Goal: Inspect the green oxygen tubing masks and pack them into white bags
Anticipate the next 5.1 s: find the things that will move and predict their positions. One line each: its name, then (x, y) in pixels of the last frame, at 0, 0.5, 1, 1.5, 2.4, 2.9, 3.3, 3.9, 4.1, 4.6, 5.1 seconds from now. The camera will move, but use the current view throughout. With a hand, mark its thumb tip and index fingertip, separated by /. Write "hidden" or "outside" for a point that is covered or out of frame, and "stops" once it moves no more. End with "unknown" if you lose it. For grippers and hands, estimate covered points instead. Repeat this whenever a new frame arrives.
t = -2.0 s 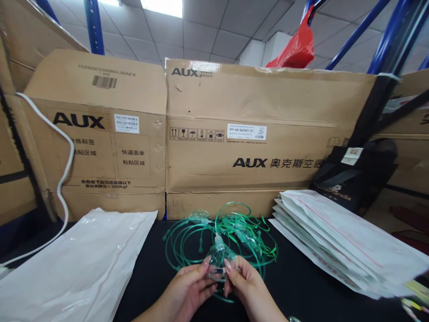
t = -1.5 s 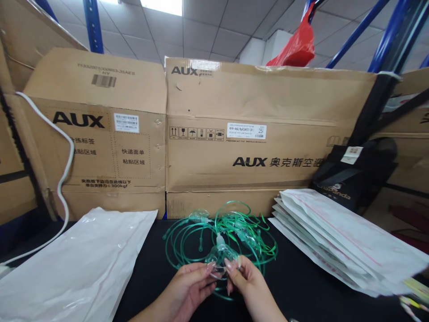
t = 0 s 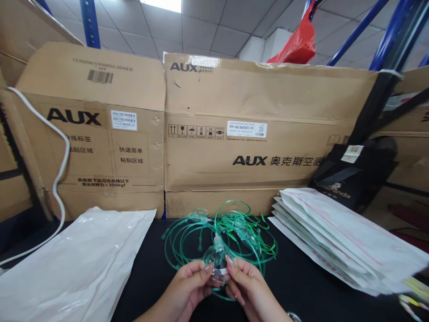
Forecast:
left hand: (214, 266)/(216, 272) (215, 271)/(216, 274) (209, 266)/(221, 275) (226, 284)/(219, 287) (210, 265)/(216, 287) (203, 251)/(213, 287) (213, 260)/(222, 278) (217, 265)/(222, 284) (215, 264)/(222, 279) (213, 264)/(214, 288) (214, 264)/(212, 289)
right hand: (227, 256)/(231, 277) (224, 262)/(224, 280) (227, 264)/(226, 277) (222, 268)/(222, 284) (221, 266)/(219, 281) (228, 261)/(226, 265) (222, 265)/(218, 276) (219, 271)/(222, 283) (220, 268)/(221, 281) (222, 272)/(222, 272) (221, 280)/(220, 265)

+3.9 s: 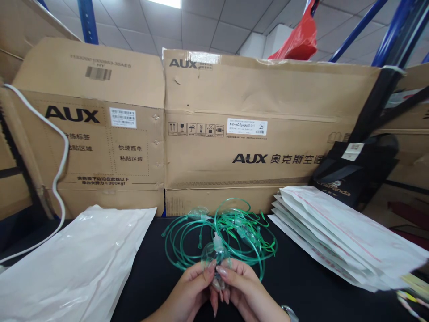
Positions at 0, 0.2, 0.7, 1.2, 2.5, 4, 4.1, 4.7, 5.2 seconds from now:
left hand: (217, 262)/(222, 281) (215, 262)/(222, 276) (213, 261)/(214, 285) (214, 261)/(212, 285) (211, 261)/(213, 287) (214, 264)/(217, 290) (212, 260)/(213, 286) (207, 252)/(206, 279) (216, 265)/(213, 272)
right hand: (219, 268)/(222, 280) (220, 266)/(221, 278) (222, 269)/(222, 269) (221, 276)/(220, 262) (219, 274)/(216, 275) (221, 278)/(219, 281) (221, 269)/(216, 273) (227, 257)/(226, 268) (222, 266)/(221, 278)

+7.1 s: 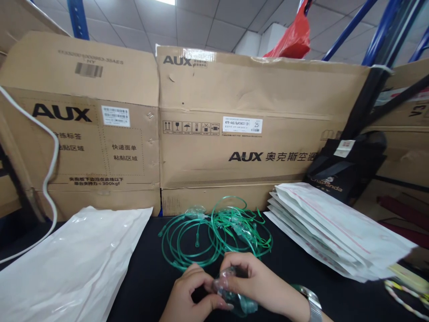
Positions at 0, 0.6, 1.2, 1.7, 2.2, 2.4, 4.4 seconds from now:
clear green oxygen mask: (235, 291) (229, 302) (224, 298) (223, 281) (231, 296) (233, 303) (223, 270)
left hand: (225, 297)/(216, 298) (222, 292)/(215, 297) (220, 279)/(213, 287) (213, 261)/(210, 273) (221, 276)/(219, 289) (224, 282)/(221, 294) unknown
right hand: (221, 281)/(225, 281) (223, 284)/(225, 287) (223, 268)/(224, 277) (222, 250)/(224, 263) (229, 238)/(226, 242) (235, 232)/(232, 228) (221, 253)/(220, 255)

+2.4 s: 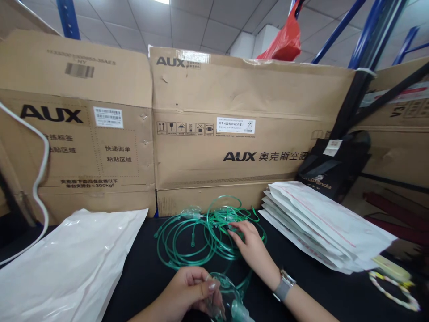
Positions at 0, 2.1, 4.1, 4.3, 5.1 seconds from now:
clear green oxygen mask: (226, 300) (217, 268) stops
right hand: (230, 231)/(227, 227) (215, 252)/(215, 254) (216, 249)/(214, 254) (216, 251)/(215, 253) (218, 250)/(216, 249)

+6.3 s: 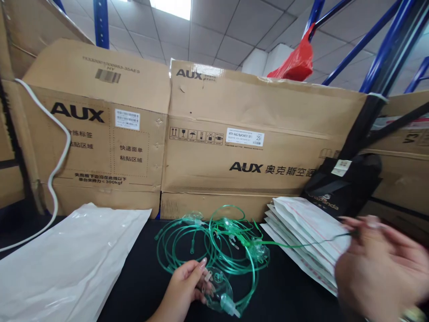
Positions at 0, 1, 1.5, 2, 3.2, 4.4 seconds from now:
clear green oxygen mask: (219, 292) (211, 264) (211, 269) (210, 263) (212, 277) (213, 274)
green elastic strap: (288, 245) (248, 288) (243, 297) (244, 297) hidden hidden
left hand: (208, 259)/(206, 274) (199, 258)/(203, 254) (205, 267)/(209, 260) (198, 260)/(203, 256) (213, 284)/(215, 259) (213, 282)/(213, 257)
right hand: (368, 219)/(374, 220) (235, 244)/(233, 246) (227, 254)/(223, 249) (230, 248)/(231, 259) (226, 269)/(222, 274) (228, 271)/(222, 262)

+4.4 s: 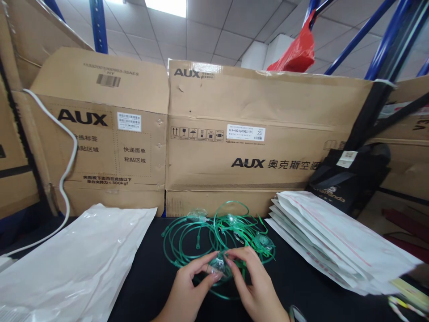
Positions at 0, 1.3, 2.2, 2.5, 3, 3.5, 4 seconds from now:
clear green oxygen mask: (218, 267) (217, 269) (217, 271) (218, 270) (216, 272) (221, 275) (215, 293)
left hand: (219, 275)/(218, 251) (219, 275)/(218, 252) (217, 277)/(219, 255) (217, 275)/(218, 256) (217, 275)/(220, 262) (219, 279)/(221, 269) (218, 264)/(214, 282)
right hand: (233, 264)/(227, 256) (231, 266)/(224, 259) (232, 269)/(220, 259) (231, 266)/(222, 254) (230, 271)/(218, 258) (230, 269)/(221, 257) (227, 284)/(210, 281)

